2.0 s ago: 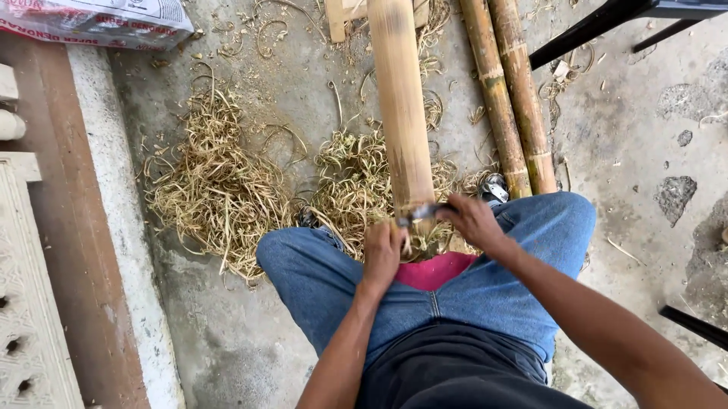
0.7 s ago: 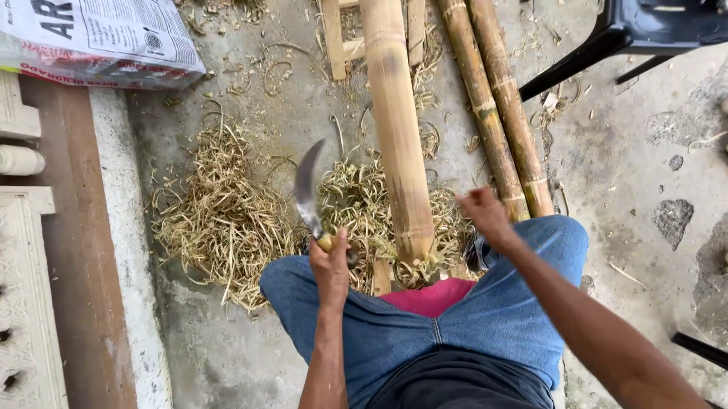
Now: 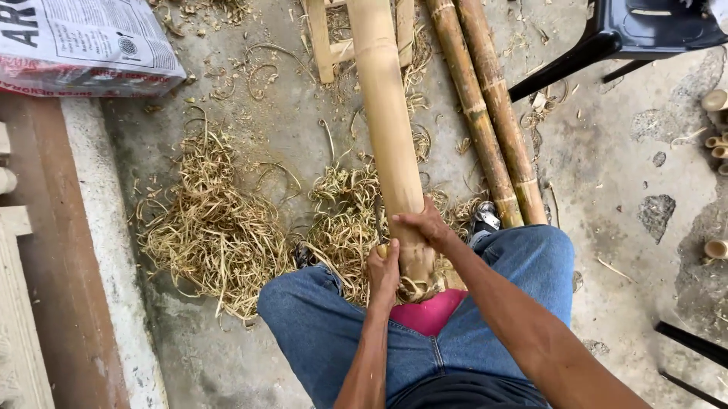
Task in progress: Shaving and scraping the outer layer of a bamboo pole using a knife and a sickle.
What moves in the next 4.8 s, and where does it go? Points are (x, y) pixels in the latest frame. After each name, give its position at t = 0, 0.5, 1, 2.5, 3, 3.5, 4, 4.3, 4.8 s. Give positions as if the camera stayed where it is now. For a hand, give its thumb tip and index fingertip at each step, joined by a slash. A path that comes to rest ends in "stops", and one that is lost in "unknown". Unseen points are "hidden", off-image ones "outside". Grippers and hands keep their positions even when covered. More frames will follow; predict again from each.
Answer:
curved sickle with yellow handle: (381, 233) (346, 166) (405, 140) (421, 252) (406, 171) (404, 161) (411, 219) (404, 168) (403, 176)
left hand: (396, 242)/(396, 251) (344, 216)/(338, 218) (396, 151)/(377, 162) (406, 260)/(394, 262) (393, 181)/(380, 183) (389, 172)/(380, 179) (396, 227)/(389, 228) (390, 181)/(380, 180) (388, 188)/(381, 195)
right hand: (395, 220)/(420, 200) (538, 107)/(537, 114) (415, 145)/(427, 142) (440, 254)/(458, 252) (427, 167)/(440, 172) (426, 158)/(432, 164) (439, 217)/(445, 218) (426, 166)/(439, 172) (424, 170)/(436, 177)

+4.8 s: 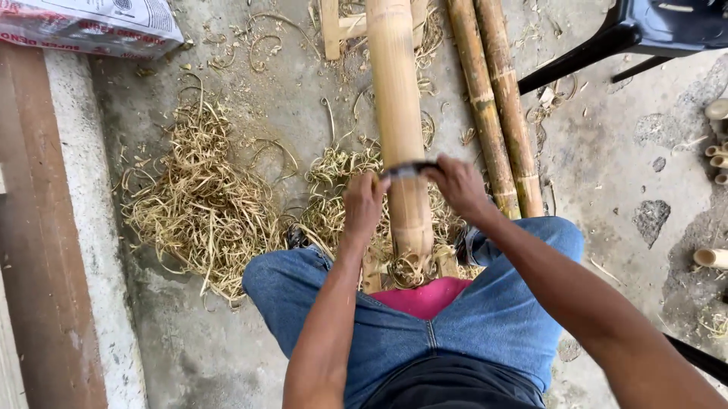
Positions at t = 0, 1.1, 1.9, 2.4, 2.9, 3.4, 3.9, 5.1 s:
curved sickle with yellow handle: (404, 170) (400, 140) (410, 235) (416, 246) (417, 152) (420, 228) (416, 137) (425, 127)
left hand: (386, 181)/(378, 188) (386, 153)/(375, 153) (394, 248)/(383, 251) (403, 259)/(390, 262) (401, 165)/(387, 163) (409, 241)/(398, 244) (401, 152)/(385, 143) (410, 141)/(395, 134)
right hand: (426, 167)/(437, 175) (423, 142)/(441, 148) (431, 232)/(445, 233) (439, 249)/(448, 250) (432, 154)/(441, 156) (441, 228)/(443, 230) (434, 140)/(443, 140) (437, 134)/(444, 133)

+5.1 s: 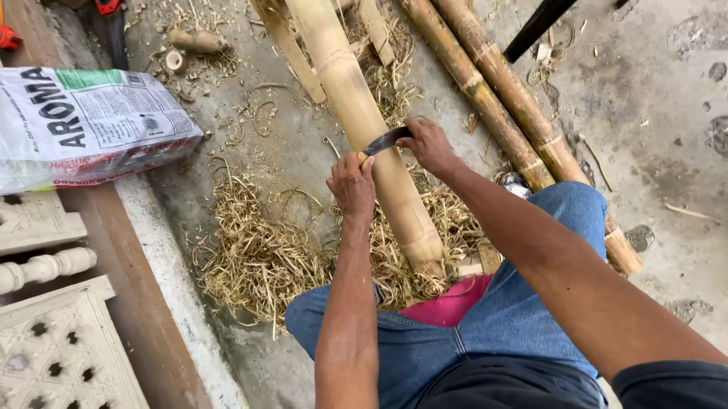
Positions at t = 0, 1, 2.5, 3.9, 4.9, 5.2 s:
curved sickle with yellow handle: (382, 142) (386, 152) (434, 263) (414, 238) (399, 219) (400, 222)
left hand: (372, 160)/(358, 159) (376, 168)/(364, 167) (423, 279)/(417, 277) (402, 251)/(397, 257) (390, 242)/(381, 237) (391, 241)/(386, 242)
right hand: (395, 144)/(403, 138) (397, 150)/(404, 150) (452, 260)/(450, 253) (430, 229)/(438, 225) (417, 221)/(436, 216) (415, 223)/(435, 217)

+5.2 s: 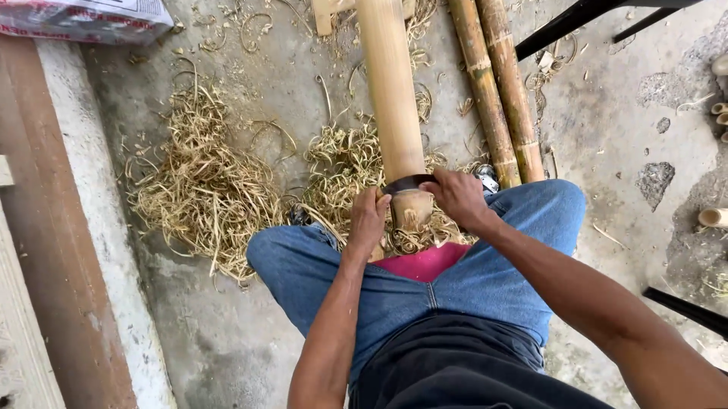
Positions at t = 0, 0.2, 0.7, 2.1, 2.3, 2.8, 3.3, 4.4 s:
curved sickle with yellow handle: (404, 184) (408, 198) (402, 174) (250, 191) (252, 184) (235, 190) (193, 231) (470, 56)
thick pale shaved bamboo pole: (391, 97) (391, 97) (391, 97) (388, 10) (388, 14) (388, 35) (404, 40) outside
left hand: (389, 200)/(381, 200) (393, 212)/(386, 210) (386, 197)/(383, 200) (283, 226)/(273, 236) (284, 225)/(273, 235) (270, 214)/(262, 225) (247, 255)/(240, 263) (461, 107)/(439, 83)
right hand: (420, 189)/(439, 190) (423, 203)/(443, 200) (417, 180)/(433, 177) (415, 239)/(411, 247) (419, 242)/(413, 246) (396, 159)/(425, 122) (369, 76)/(419, 37) (473, 64)/(468, 76)

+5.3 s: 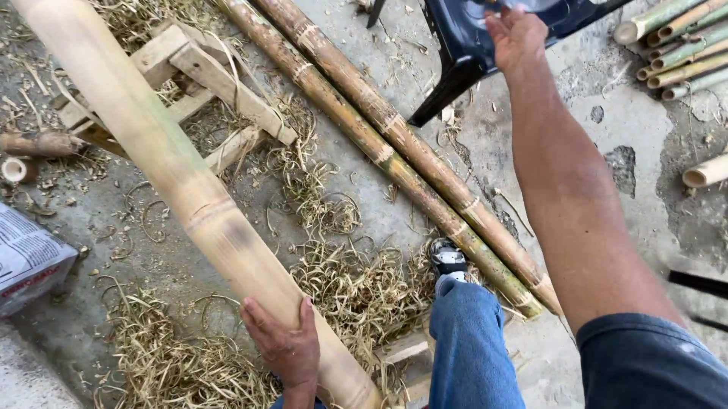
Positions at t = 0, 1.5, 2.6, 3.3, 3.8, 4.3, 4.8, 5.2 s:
curved sickle with yellow handle: (493, 11) (446, 9) stops
thick pale shaved bamboo pole: (205, 204) (249, 265) (251, 232) (155, 107) (200, 190) (214, 179) (190, 153) (173, 135)
pink cushion: hidden outside outside (237, 272) (356, 121) stops
left hand: (308, 300)/(244, 299) outside outside outside (283, 190)/(271, 187) (258, 209)/(200, 231) (263, 214)/(214, 239) (258, 209)/(210, 236)
right hand: (521, 7)/(509, 6) (257, 310)/(289, 260) (284, 282)/(257, 282) (315, 316)/(330, 273) (301, 316)/(310, 305) (351, 327)/(359, 290) (183, 212)/(226, 170) (181, 193)/(221, 151)

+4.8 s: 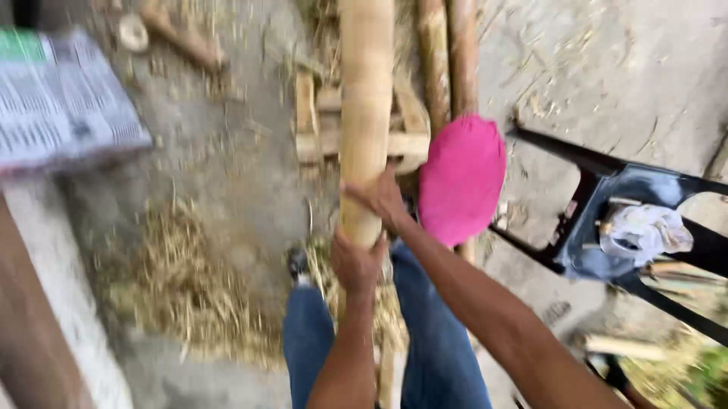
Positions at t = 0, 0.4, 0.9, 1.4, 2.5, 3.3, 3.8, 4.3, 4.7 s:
thick pale shaved bamboo pole: (364, 136) (363, 114) (368, 130) (369, 156) (332, 240) (96, 406) outside (343, 289) (357, 247)
left hand: (385, 224)/(335, 215) (386, 220)/(337, 214) (385, 218)/(338, 210) (369, 242)/(332, 215) (347, 335)/(275, 287) outside outside outside (334, 374)/(339, 345)
right hand: (339, 191)/(375, 164) (342, 170)/(382, 148) (347, 162)/(382, 145) (398, 203)/(373, 216) (404, 184)/(336, 171) (264, 356)/(247, 234) (81, 286)/(125, 225) (334, 212)/(375, 191) (336, 186)/(378, 166)

